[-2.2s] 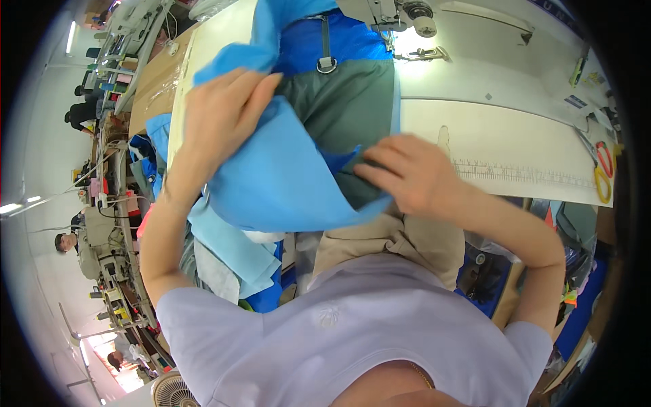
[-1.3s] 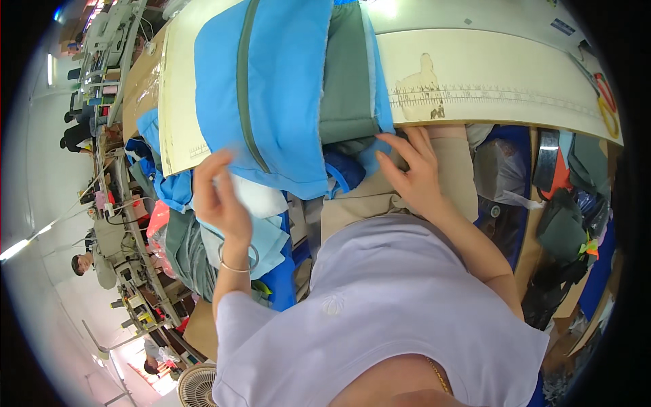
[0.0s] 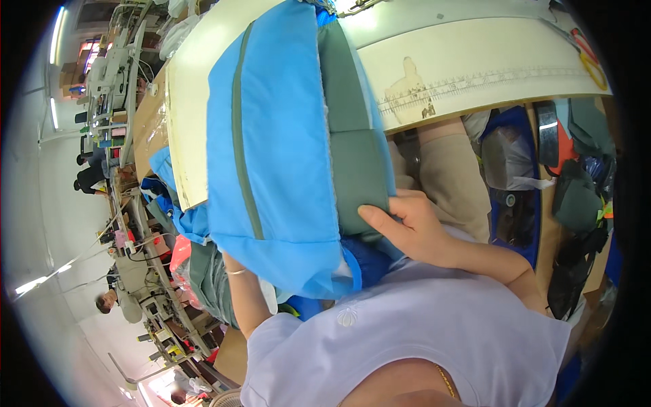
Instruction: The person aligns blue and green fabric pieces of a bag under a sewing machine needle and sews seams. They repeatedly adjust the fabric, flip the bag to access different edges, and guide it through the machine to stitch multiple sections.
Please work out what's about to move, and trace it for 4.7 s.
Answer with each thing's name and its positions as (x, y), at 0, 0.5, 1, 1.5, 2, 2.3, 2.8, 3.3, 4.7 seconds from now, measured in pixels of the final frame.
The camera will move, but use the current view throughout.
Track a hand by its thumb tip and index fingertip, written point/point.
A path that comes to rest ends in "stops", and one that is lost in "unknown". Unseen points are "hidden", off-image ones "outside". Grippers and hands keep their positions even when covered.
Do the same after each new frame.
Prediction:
blue and green fabric bag: (300, 153) (297, 153) (291, 145) (296, 141) (300, 125) (301, 121) (300, 121) (300, 123) (289, 129)
left hand: (229, 201)/(242, 192) (220, 209)/(235, 201) (224, 203)/(229, 199) (321, 59)/(337, 43) (295, 54)/(310, 34) (317, 31)/(342, 24) (331, 65)/(343, 66) (323, 50)/(345, 35) (334, 227)/(302, 209)
right hand: (361, 211)/(376, 226) (358, 209)/(374, 231) (355, 219)/(361, 221) (346, 230)/(361, 239) (361, 245)/(379, 240) (365, 248)/(376, 237) (362, 249)/(379, 239) (369, 240)/(381, 230) (373, 154)/(367, 179)

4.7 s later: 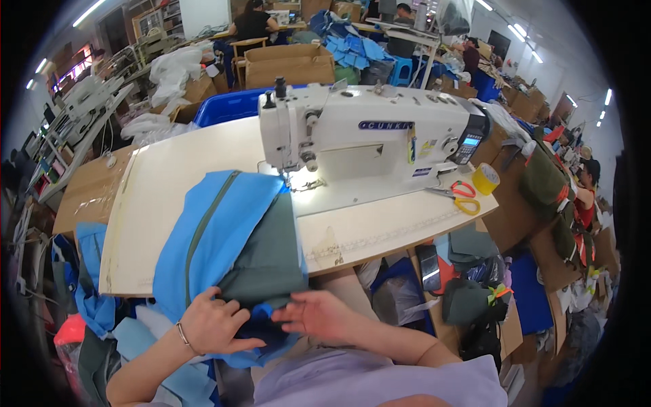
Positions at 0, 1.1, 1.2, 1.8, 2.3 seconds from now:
left hand: (261, 340)/(233, 324) (237, 203)/(241, 186) (237, 203)/(246, 184) (232, 223)/(243, 203) (231, 221)/(239, 203)
right hand: (293, 290)/(288, 307) (288, 232)/(290, 224) (287, 235)/(289, 227) (327, 218)/(333, 187) (567, 272)/(568, 144)

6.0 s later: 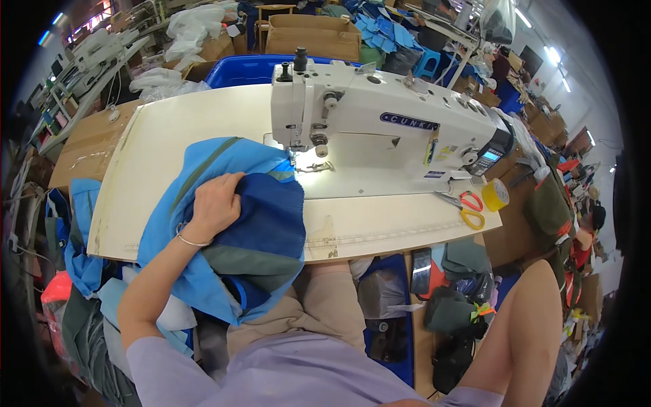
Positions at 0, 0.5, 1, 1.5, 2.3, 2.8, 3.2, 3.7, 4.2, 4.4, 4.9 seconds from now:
blue and green fabric bag: (234, 229) (227, 232) (230, 230) (230, 216) (240, 211) (242, 206) (239, 210) (239, 207) (237, 209) stops
left hand: (233, 193)/(242, 176) (232, 193)/(243, 174) (233, 191)/(244, 173) (231, 173)/(232, 179) (280, 181)/(274, 177) (281, 173)/(283, 175) (289, 188)/(288, 175) (275, 163)/(276, 161) (283, 177)/(278, 172) (280, 178)/(278, 171) (268, 184)/(282, 176)

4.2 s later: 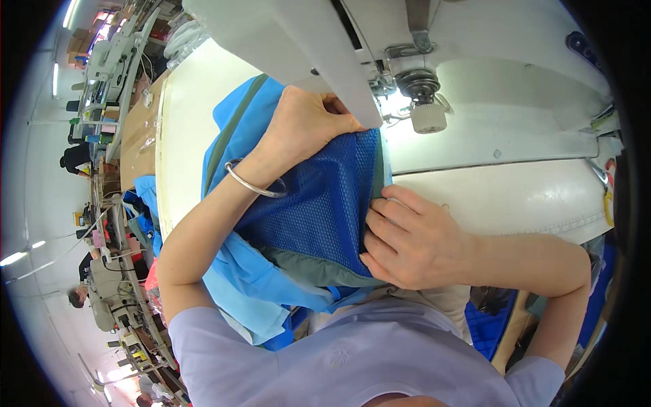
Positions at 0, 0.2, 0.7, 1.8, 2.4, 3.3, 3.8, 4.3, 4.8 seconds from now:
left hand: (363, 122)/(355, 111) (359, 125)/(354, 112) (340, 139)/(360, 124) (357, 128)/(364, 119) (351, 141)/(359, 130) (353, 113)/(350, 101) (361, 128)/(348, 117) (365, 123)/(360, 110) (356, 131)/(365, 120)
right hand: (366, 255)/(379, 234) (364, 253)/(378, 232) (365, 253)/(380, 237) (375, 244)/(383, 225) (375, 259)/(378, 241) (386, 248)/(376, 227) (385, 257)/(375, 239) stops

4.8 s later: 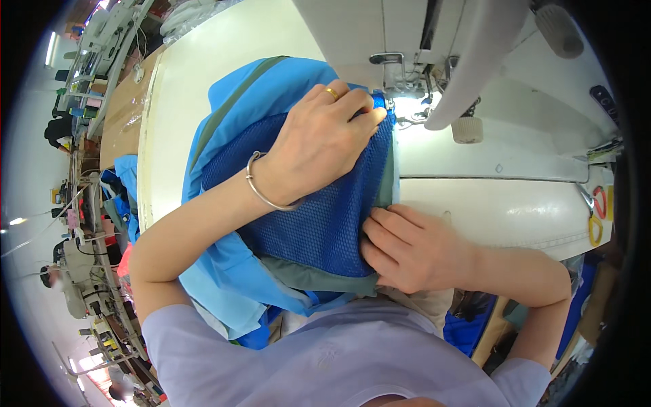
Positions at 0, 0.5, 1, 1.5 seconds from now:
left hand: (363, 129)/(375, 118) (365, 131)/(380, 121) (366, 121)/(377, 113) (364, 108)/(373, 102)
right hand: (379, 262)/(370, 237) (393, 248)/(380, 230) (414, 221)/(404, 207) (461, 86)/(467, 71)

